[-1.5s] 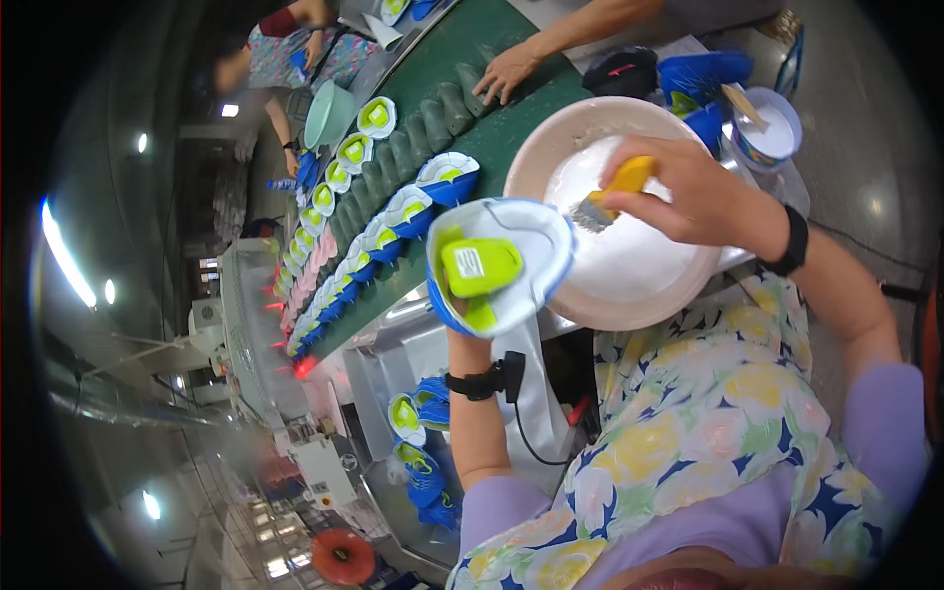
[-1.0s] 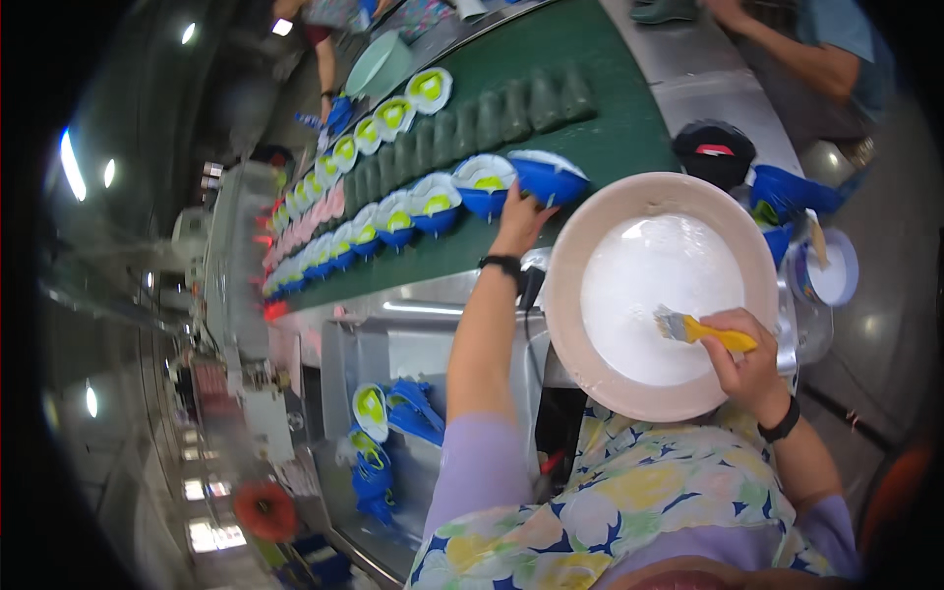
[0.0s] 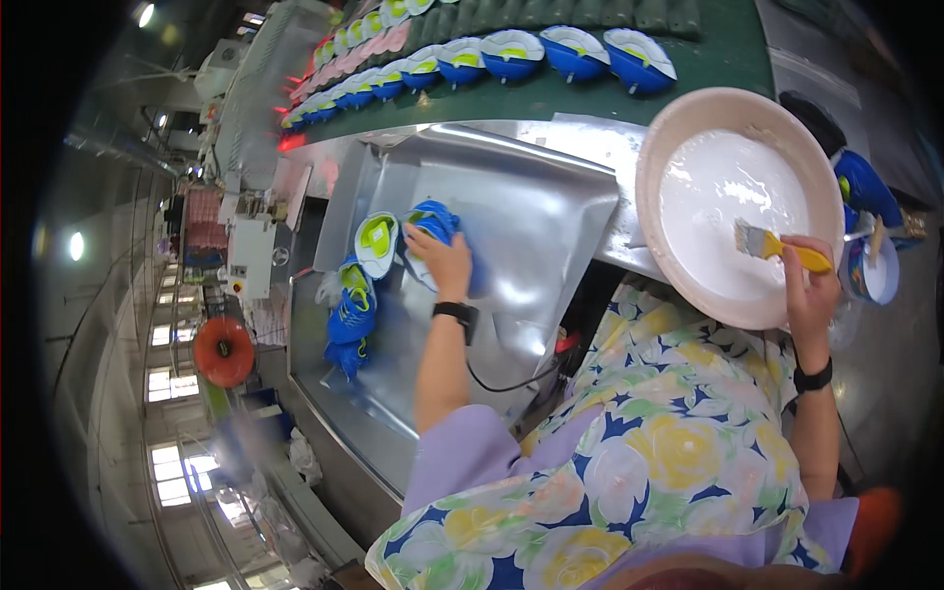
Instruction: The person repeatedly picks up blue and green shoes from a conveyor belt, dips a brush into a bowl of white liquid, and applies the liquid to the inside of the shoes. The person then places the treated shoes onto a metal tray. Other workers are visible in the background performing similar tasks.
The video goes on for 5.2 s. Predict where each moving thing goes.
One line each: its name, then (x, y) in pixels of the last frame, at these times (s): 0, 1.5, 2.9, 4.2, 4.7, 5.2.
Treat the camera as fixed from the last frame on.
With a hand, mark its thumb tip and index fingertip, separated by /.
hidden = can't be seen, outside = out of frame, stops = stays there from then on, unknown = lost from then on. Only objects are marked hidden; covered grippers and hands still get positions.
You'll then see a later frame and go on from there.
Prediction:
yellow-handled brush: (779, 246) (772, 219) (745, 194) (766, 156) (787, 236) (780, 249)
blue and green shoe upper: (431, 236) (470, 228) (722, 152) (738, 218) (632, 65) (664, 59)
left hand: (457, 235)/(408, 228) (477, 207)/(478, 192) (605, 133)/(583, 90) (624, 145)/(637, 113) (585, 78)/(587, 68) (543, 99)/(528, 67)
right hand: (789, 251)/(789, 243) (767, 227)/(777, 216) (753, 176)/(756, 190) (752, 181)/(757, 159) (789, 247)/(798, 235) (791, 260)/(793, 248)

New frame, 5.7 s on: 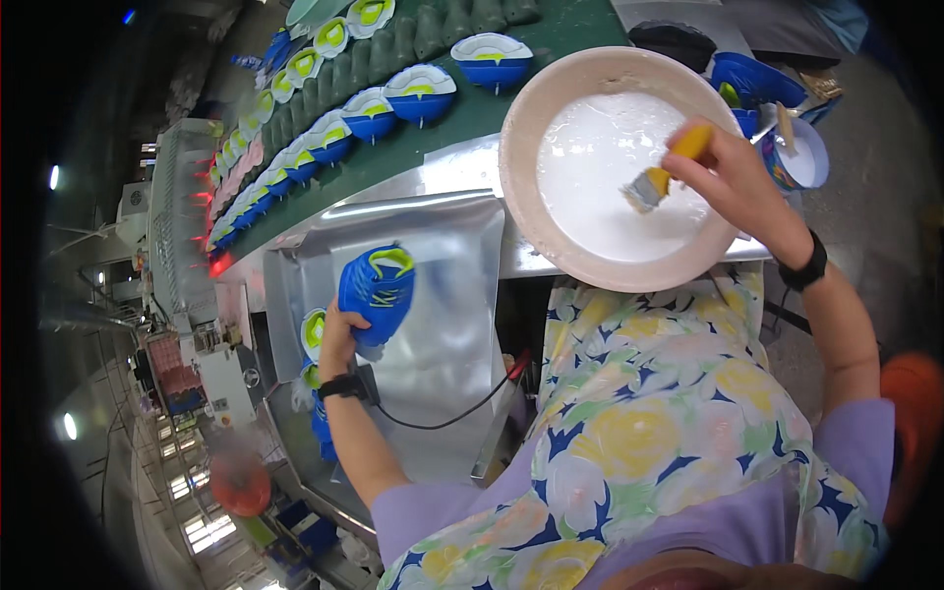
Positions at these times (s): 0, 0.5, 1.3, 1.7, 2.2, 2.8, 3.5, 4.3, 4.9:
yellow-handled brush: (664, 170) (631, 196) (659, 87) (629, 125) (652, 121) (656, 149) (698, 158) (698, 173) (713, 148)
blue and green shoe upper: (376, 295) (436, 268) (490, 158) (488, 149) (497, 177) (535, 208) (454, 86) (474, 67) (474, 67)
left hand: (365, 320)/(364, 286) (423, 257)/(416, 244) (416, 158)/(442, 119) (470, 176)/(417, 140) (434, 166)/(477, 150) (462, 190)/(497, 159) (438, 120)/(422, 98) (305, 337)/(286, 347) (328, 407)/(332, 417)
right hand: (669, 164)/(673, 155) (628, 208)/(633, 190) (638, 92)/(655, 74) (625, 100)/(638, 110) (650, 144)/(656, 119) (645, 155)/(653, 131) (706, 157)/(714, 149) (732, 162)/(724, 156) (734, 132)/(729, 138)

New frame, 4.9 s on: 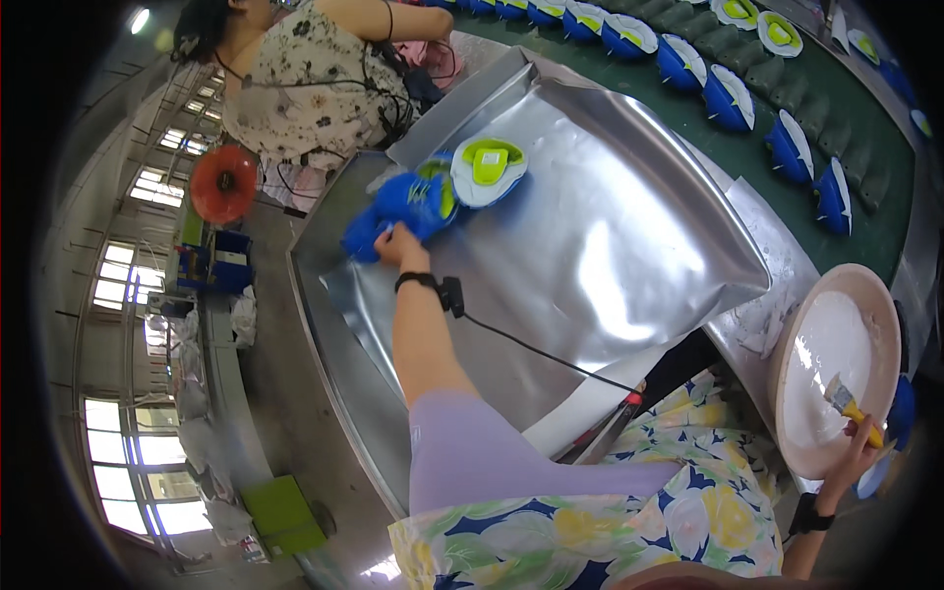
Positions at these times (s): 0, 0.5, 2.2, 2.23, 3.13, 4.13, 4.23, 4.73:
yellow-handled brush: (854, 412) (854, 413) (847, 414) (847, 413) (865, 404) (880, 387) (881, 389) (886, 421)
blue and green shoe upper: hidden hidden (680, 230) (681, 232) (788, 205) (881, 317) (887, 323) (835, 398)
blue and green shoe upper: (415, 202) (541, 186) (700, 300) (700, 300) (700, 300) hidden hidden hidden
left hand: (404, 218)/(395, 228) (593, 212)/(595, 205) (623, 203)/(643, 177) (632, 196)/(644, 169) (730, 138)/(730, 109) (824, 258)/(825, 199) (838, 252)/(841, 195) (817, 285)/(826, 324)
right hand: (871, 421)/(863, 418) (869, 424)/(862, 420) (857, 424)/(858, 419) (857, 423)/(858, 418) (861, 405)/(868, 397) (895, 383)/(881, 381) (895, 384)/(884, 380) (870, 440)/(884, 421)

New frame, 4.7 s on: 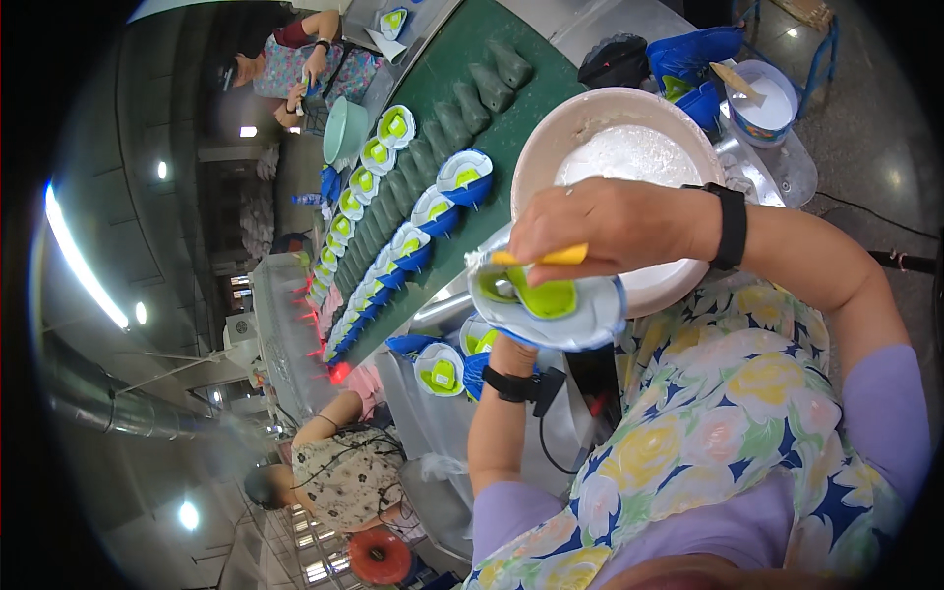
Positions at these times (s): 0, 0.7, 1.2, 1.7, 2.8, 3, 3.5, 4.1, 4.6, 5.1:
yellow-handled brush: (528, 257) (539, 203) (541, 173) (650, 217) (646, 212) (636, 207) (590, 267) (547, 166) (590, 194) (580, 183)
blue and green shoe upper: (546, 295) (532, 283) (511, 267) (471, 164) (467, 175) stops
blue and green shoe upper: hidden hidden hidden hidden (518, 375) (526, 370) (472, 365) (515, 275) (500, 231) (544, 277)
left hand: (493, 267)/(538, 245) (466, 276)/(486, 242) (458, 261)/(470, 229) (475, 182)/(468, 172) (496, 409)/(478, 392) (513, 405)/(495, 395) (461, 387)/(446, 371) (477, 288)/(472, 257) (457, 279)/(448, 247) (498, 264)/(534, 247)
right hand: (543, 287)/(531, 258) (551, 226)/(548, 198) (528, 192)/(546, 166) (656, 217)/(662, 202) (653, 200)/(652, 192) (641, 193)/(643, 188) (599, 291)/(601, 272) (539, 182)/(549, 155) (574, 175)/(588, 169) (588, 203)/(577, 178)

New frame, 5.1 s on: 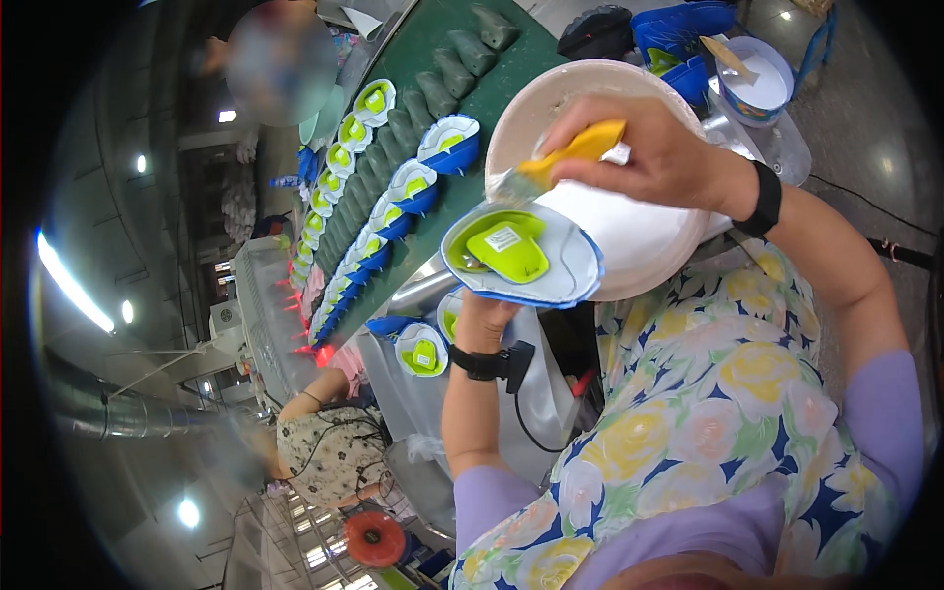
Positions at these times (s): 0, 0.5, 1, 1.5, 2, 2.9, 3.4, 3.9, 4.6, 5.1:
yellow-handled brush: (558, 159) (568, 166) (533, 171) (542, 193) (556, 137) (647, 172) (597, 190) (594, 185) (548, 129) (552, 161)
blue and green shoe upper: (522, 255) (526, 251) (523, 254) (517, 249) (493, 221) (455, 144) stops
blue and green shoe upper: (450, 316) (450, 316) (450, 316) (450, 316) (450, 316) (450, 316) (485, 320) (475, 319) (475, 212) (457, 210)
left hand: (474, 243)/(512, 223) (458, 254)/(501, 226) (475, 250)/(506, 214) (465, 240)/(478, 210) (434, 223)/(447, 195) (425, 316)/(406, 314) (509, 348)/(495, 329) (465, 325)/(449, 303) (437, 256)/(443, 215) (446, 227)/(414, 208)
right hand: (566, 180)/(554, 154) (564, 178)/(568, 156) (528, 197)/(538, 167) (553, 215)/(544, 196) (541, 138)/(571, 122) (656, 152)/(656, 148) (600, 194)/(601, 173) (597, 198)/(594, 175) (531, 132)/(559, 110) (540, 157)/(554, 146)

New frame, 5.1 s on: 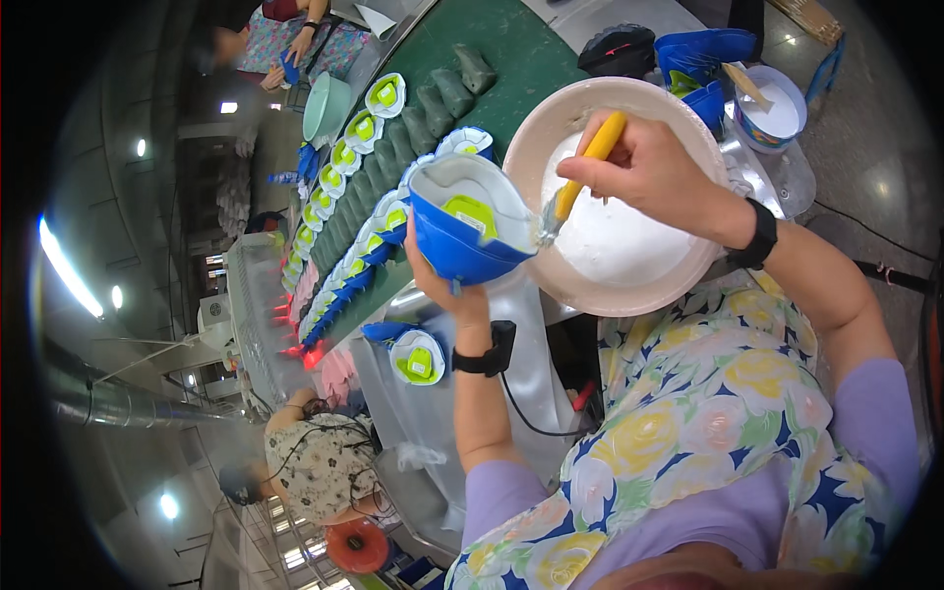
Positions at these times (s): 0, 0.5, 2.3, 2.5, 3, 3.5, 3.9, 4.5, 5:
yellow-handled brush: (577, 180) (531, 222) (649, 213) (653, 212) (650, 213) (654, 200) (582, 241) (552, 178) (581, 213)
blue and green shoe upper: (469, 221) (537, 278) (471, 134) stops
blue and green shoe upper: (417, 357) (417, 357) hidden hidden hidden (532, 331) (500, 331) (518, 266) (481, 230)
left hand: (457, 238)/(425, 217) (507, 254)/(546, 239) (443, 198)/(428, 182) (456, 188)/(442, 171) (442, 254)/(423, 239) (532, 359)/(517, 333) (479, 350)/(463, 328) (466, 263)/(474, 227) (472, 269)/(435, 249)
right hand: (567, 175)/(578, 164) (530, 258)/(536, 222) (644, 226)/(648, 211) (646, 227)/(654, 211) (643, 224)/(651, 208) (649, 204)/(652, 187) (581, 253)/(586, 233) (554, 197)/(554, 163) (565, 195)/(593, 191)

